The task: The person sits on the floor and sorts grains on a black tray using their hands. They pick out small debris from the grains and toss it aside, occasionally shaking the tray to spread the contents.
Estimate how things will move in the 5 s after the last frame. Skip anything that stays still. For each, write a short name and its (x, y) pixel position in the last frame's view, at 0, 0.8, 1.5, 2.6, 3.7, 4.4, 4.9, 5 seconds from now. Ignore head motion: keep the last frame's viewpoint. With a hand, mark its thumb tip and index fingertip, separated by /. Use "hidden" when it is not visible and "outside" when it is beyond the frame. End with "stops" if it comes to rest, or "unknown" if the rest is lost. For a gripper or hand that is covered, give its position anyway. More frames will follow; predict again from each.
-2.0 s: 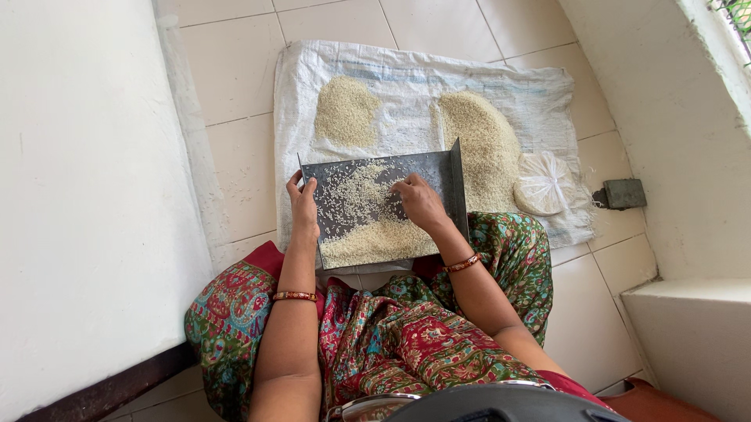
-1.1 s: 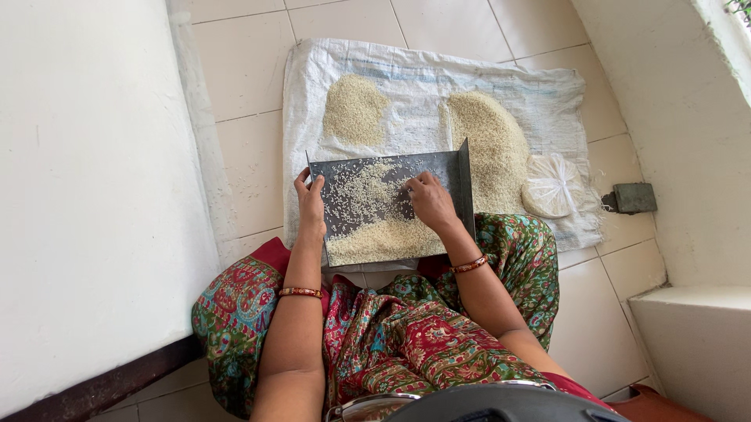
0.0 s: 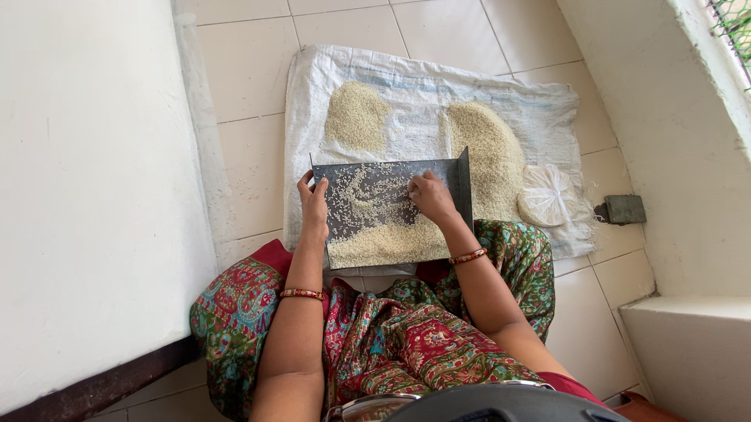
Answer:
right hand: (412, 195)/(411, 190) (401, 167)/(407, 168) (360, 157)/(350, 148) (438, 185)/(431, 181) (323, 190)/(312, 179) (431, 182)/(422, 178) (425, 200)/(418, 203) (426, 199)/(416, 197)

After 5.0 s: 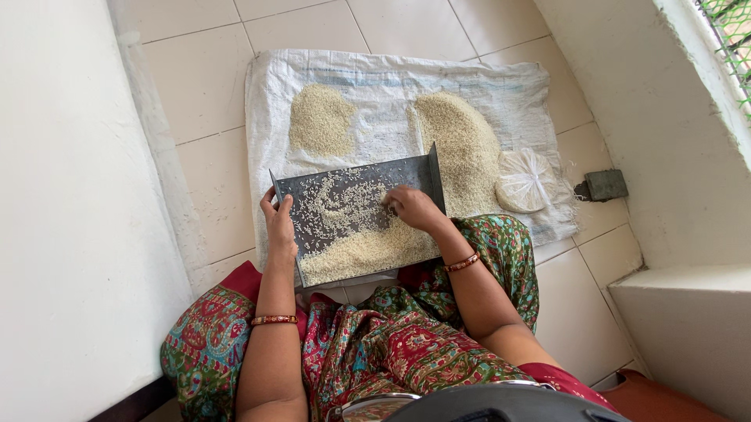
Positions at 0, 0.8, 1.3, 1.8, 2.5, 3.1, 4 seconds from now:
right hand: (400, 203)/(389, 202) (348, 227)/(325, 208) (377, 199)/(367, 187) (408, 190)/(404, 176) (359, 212)/(340, 202) (395, 204)/(385, 195) (399, 202)/(386, 200)

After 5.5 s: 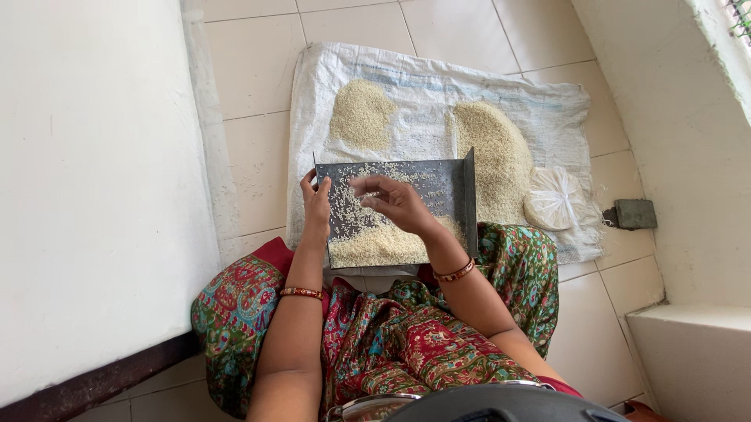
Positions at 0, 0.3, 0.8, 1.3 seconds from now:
right hand: (367, 198)/(361, 189) (376, 193)/(374, 193) (398, 210)/(383, 213) (384, 214)/(366, 212)

